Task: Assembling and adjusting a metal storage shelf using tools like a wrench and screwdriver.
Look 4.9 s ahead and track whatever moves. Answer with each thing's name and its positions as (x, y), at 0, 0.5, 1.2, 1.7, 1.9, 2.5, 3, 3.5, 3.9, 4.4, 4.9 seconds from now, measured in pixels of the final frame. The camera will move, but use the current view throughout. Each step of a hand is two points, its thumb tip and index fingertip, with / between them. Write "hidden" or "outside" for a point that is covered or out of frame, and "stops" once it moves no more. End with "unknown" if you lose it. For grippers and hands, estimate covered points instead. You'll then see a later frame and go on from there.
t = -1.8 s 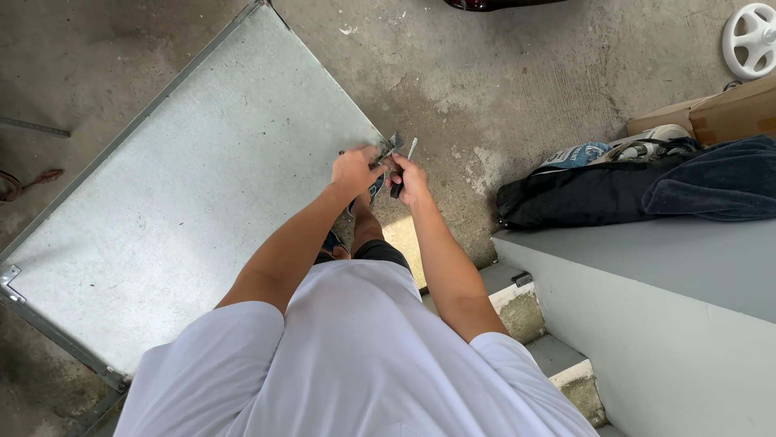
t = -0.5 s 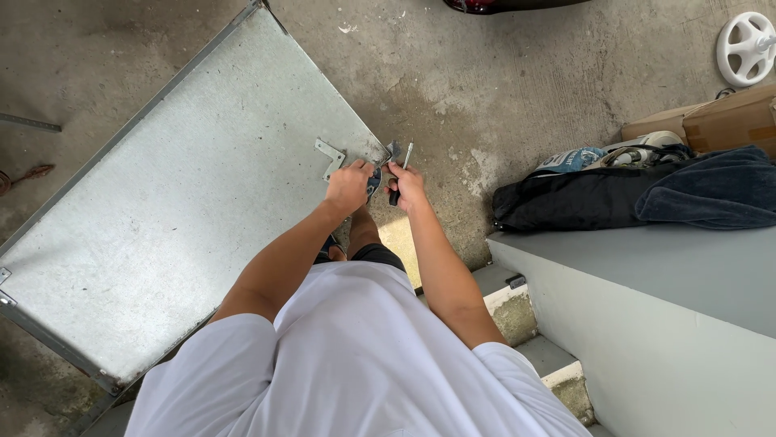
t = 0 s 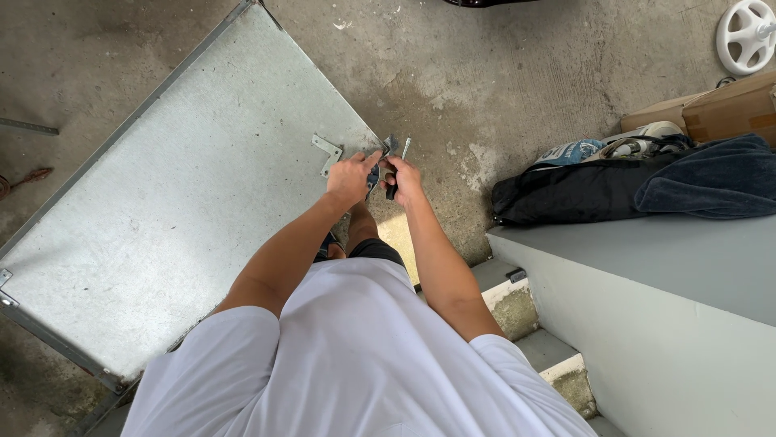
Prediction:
black-handled screwdriver: (398, 169) (399, 168) (400, 167) (402, 168) (404, 169) (403, 155) (408, 190) (407, 176) (405, 180) (396, 181) (397, 186)
left hand: (361, 180)/(378, 152) (362, 178)/(380, 155) (365, 176)/(381, 153) (364, 174)/(380, 153) (364, 171)/(379, 153) (360, 175)/(379, 155) (360, 176)/(369, 160) (359, 174)/(370, 161) (361, 175)/(369, 161) (366, 178)/(372, 158) (359, 184)/(359, 168)
right hand: (391, 156)/(388, 158) (390, 157)/(386, 161) (390, 154)/(390, 158) (390, 154)/(391, 159) (394, 154)/(393, 158) (383, 156)/(387, 153) (396, 181)/(393, 177) (395, 179)/(390, 158) (394, 180)/(391, 159) (386, 181)/(385, 157) (386, 185)/(387, 164)

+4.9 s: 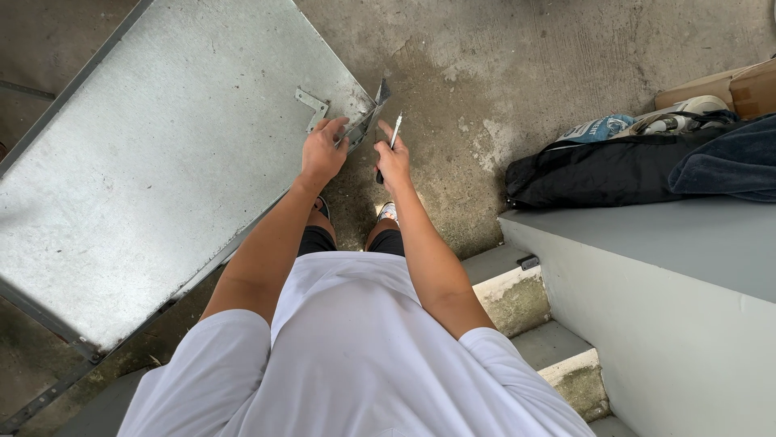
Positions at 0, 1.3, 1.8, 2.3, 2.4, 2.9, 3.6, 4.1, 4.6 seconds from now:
black-handled screwdriver: (390, 147) (383, 26) (302, 42) outside outside outside outside outside outside
left hand: (346, 141)/(346, 122) (312, 97)/(301, 88) (298, 95)/(289, 94) outside outside outside outside outside outside
right hand: (378, 144)/(379, 121) (376, 35)/(379, 15) (308, 57)/(297, 42) outside outside outside outside outside outside

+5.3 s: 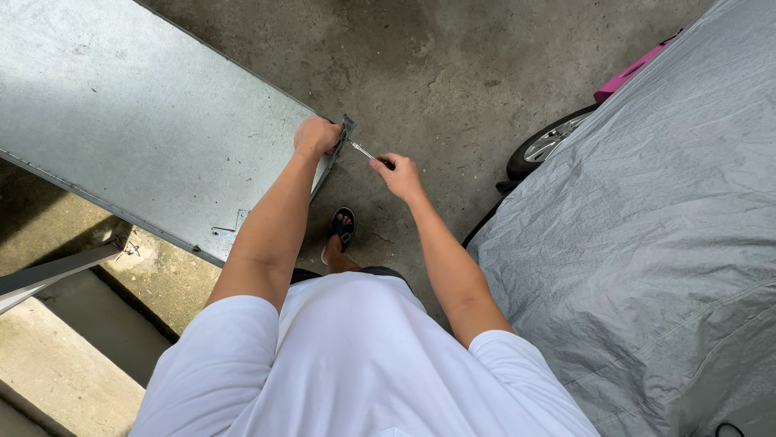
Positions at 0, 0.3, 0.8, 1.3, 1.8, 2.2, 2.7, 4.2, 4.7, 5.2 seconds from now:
black-handled screwdriver: (373, 158) (374, 160) (371, 159) (375, 156) (375, 155) (375, 156) (370, 151) (379, 147) (361, 135) (361, 130)
left hand: (339, 130)/(334, 142) (340, 150)/(343, 140) (337, 145)/(340, 135) stops
right hand: (374, 160)/(378, 163) (375, 165)/(375, 164) (376, 160)/(374, 165) (376, 158)/(375, 166) (372, 164)/(382, 160) (372, 163)/(380, 161) (371, 165)/(380, 160) (374, 159)/(379, 155) (347, 132)/(347, 137) (349, 131)/(350, 135)

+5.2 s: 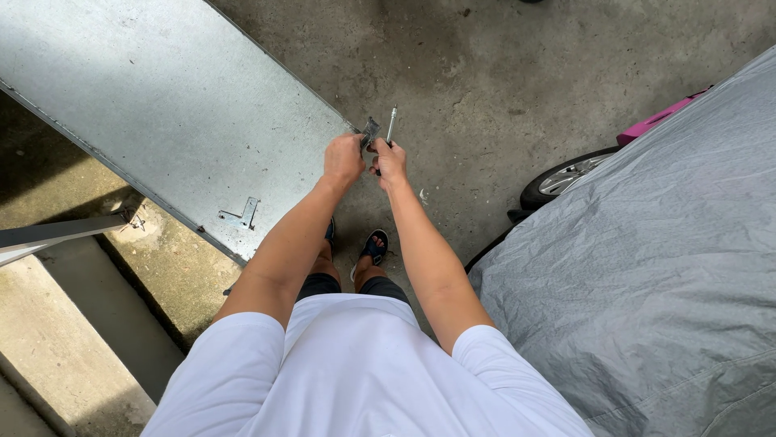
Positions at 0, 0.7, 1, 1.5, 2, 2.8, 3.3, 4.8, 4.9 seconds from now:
black-handled screwdriver: (387, 140) (386, 148) (377, 155) (378, 155) (379, 155) (379, 155) (379, 153) stops
right hand: (375, 140)/(375, 144) (372, 161)/(372, 140) (366, 166)/(366, 148) (365, 170)/(365, 145) (366, 168)/(365, 145) (366, 165)/(363, 147) (367, 167)/(364, 149) (364, 157)/(366, 153) (363, 156)/(366, 152)

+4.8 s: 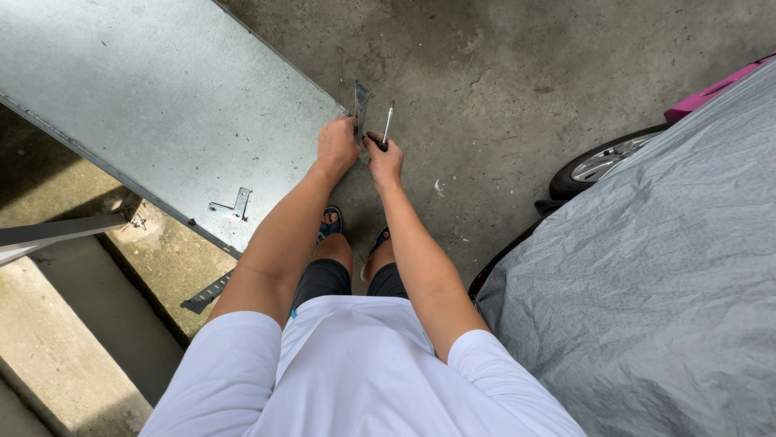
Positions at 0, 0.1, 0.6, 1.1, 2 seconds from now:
black-handled screwdriver: (387, 129) (385, 128) (380, 124) (383, 127) (370, 114)
right hand: (365, 137)/(368, 134) (364, 136)/(367, 132) (362, 130)/(363, 126) (359, 129)/(360, 127) (356, 124)/(358, 126)

